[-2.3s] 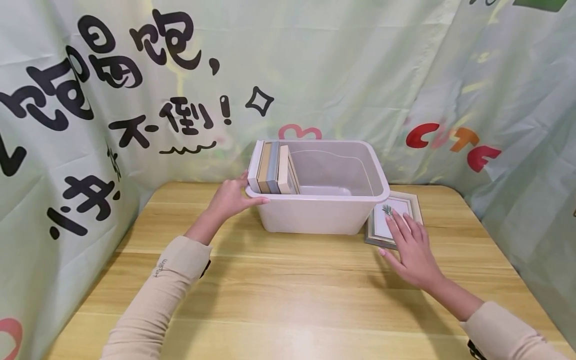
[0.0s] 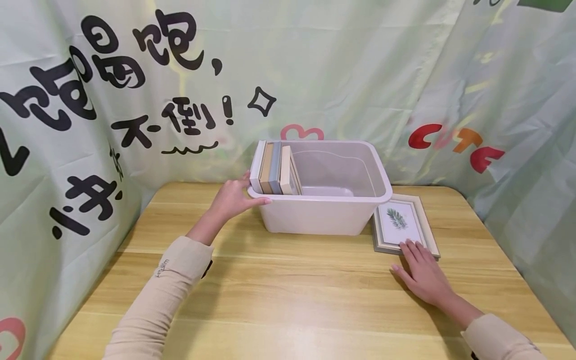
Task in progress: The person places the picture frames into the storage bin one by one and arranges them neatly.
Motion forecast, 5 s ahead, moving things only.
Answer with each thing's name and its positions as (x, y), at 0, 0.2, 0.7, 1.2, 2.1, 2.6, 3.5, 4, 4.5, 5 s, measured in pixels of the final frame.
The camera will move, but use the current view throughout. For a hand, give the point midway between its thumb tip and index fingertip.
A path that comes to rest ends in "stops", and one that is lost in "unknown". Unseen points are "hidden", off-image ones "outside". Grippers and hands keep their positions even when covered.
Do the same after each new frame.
gray picture frame with leaf print: (403, 224) (406, 225) (411, 229) (418, 234) (432, 244) (439, 248) (445, 256) stops
right hand: (403, 255) (407, 257) (421, 260) (438, 267) (468, 272) (481, 272) (488, 274) (472, 236) (429, 230) (401, 238)

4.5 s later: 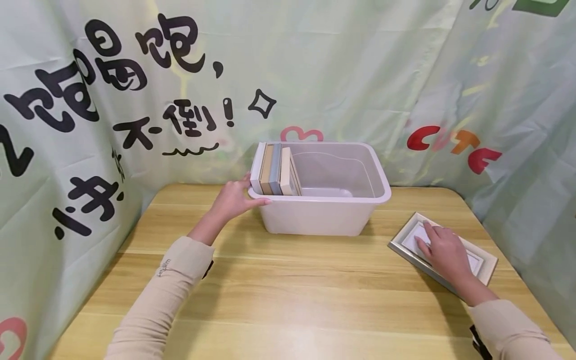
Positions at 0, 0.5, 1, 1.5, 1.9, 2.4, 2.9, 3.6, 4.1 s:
gray picture frame with leaf print: (443, 254) (444, 255) (444, 254) (443, 254) (446, 255) (451, 252) (462, 249) (468, 236) (466, 227)
right hand: (428, 230) (400, 239) (396, 242) (397, 246) (405, 244) (417, 228) (434, 217) (463, 201) (470, 197)

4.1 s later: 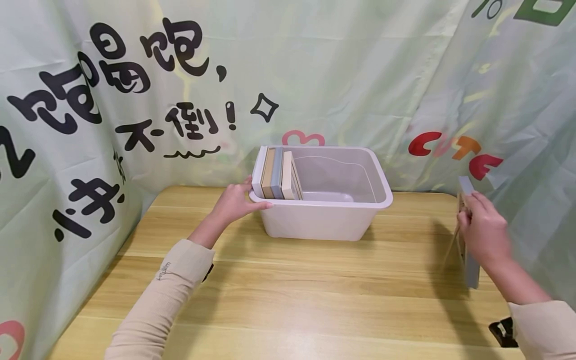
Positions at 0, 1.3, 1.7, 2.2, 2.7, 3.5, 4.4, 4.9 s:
gray picture frame with leaf print: (468, 233) (460, 192) (462, 175) (457, 154) (433, 133) (375, 142) (333, 166) (320, 176)
right hand: (472, 203) (503, 165) (505, 145) (503, 122) (475, 100) (402, 112) (342, 151) (326, 165)

